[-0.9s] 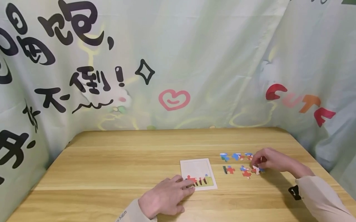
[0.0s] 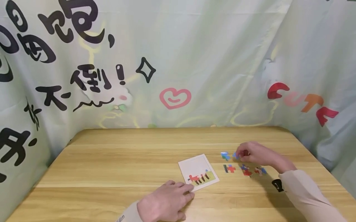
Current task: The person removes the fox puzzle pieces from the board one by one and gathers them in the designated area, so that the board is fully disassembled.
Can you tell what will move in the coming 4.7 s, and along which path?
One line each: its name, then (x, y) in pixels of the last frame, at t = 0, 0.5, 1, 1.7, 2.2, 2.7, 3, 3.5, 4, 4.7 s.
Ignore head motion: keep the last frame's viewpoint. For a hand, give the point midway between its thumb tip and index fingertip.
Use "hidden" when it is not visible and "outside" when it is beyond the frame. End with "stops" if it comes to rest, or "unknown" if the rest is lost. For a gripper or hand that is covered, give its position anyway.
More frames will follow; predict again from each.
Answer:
red and yellow corner puzzle piece: (193, 179) (193, 179) (192, 177) (195, 176) (198, 170) (209, 161) (219, 168) (232, 179) (234, 185) (234, 186)
right hand: (242, 161) (201, 172) (198, 177) (203, 175) (203, 173) (212, 160) (222, 166) (233, 176) (232, 183) (215, 172)

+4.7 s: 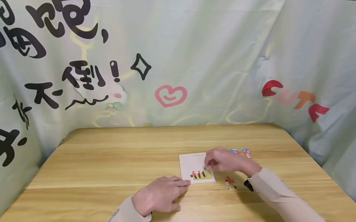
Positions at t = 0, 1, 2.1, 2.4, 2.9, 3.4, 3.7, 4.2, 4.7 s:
puzzle piece with dark fox legs: (198, 175) (198, 175) (206, 170) (207, 169) (216, 165) (226, 167) (236, 170) (245, 179) (249, 183)
right hand: (212, 170) (203, 177) (212, 170) (214, 168) (220, 167) (229, 166) (236, 171) (247, 179) (247, 182)

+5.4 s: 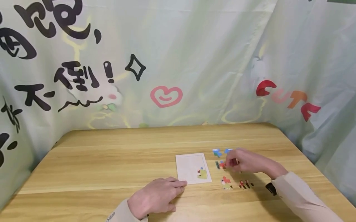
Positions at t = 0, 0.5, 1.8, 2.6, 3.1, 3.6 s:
yellow-green corner puzzle piece: (202, 174) (202, 174) (204, 173) (230, 170) (245, 174) (256, 177)
left hand: (183, 201) (183, 201) (187, 210) stops
right hand: (234, 170) (214, 170) (209, 170) (232, 168) (247, 170) (257, 174)

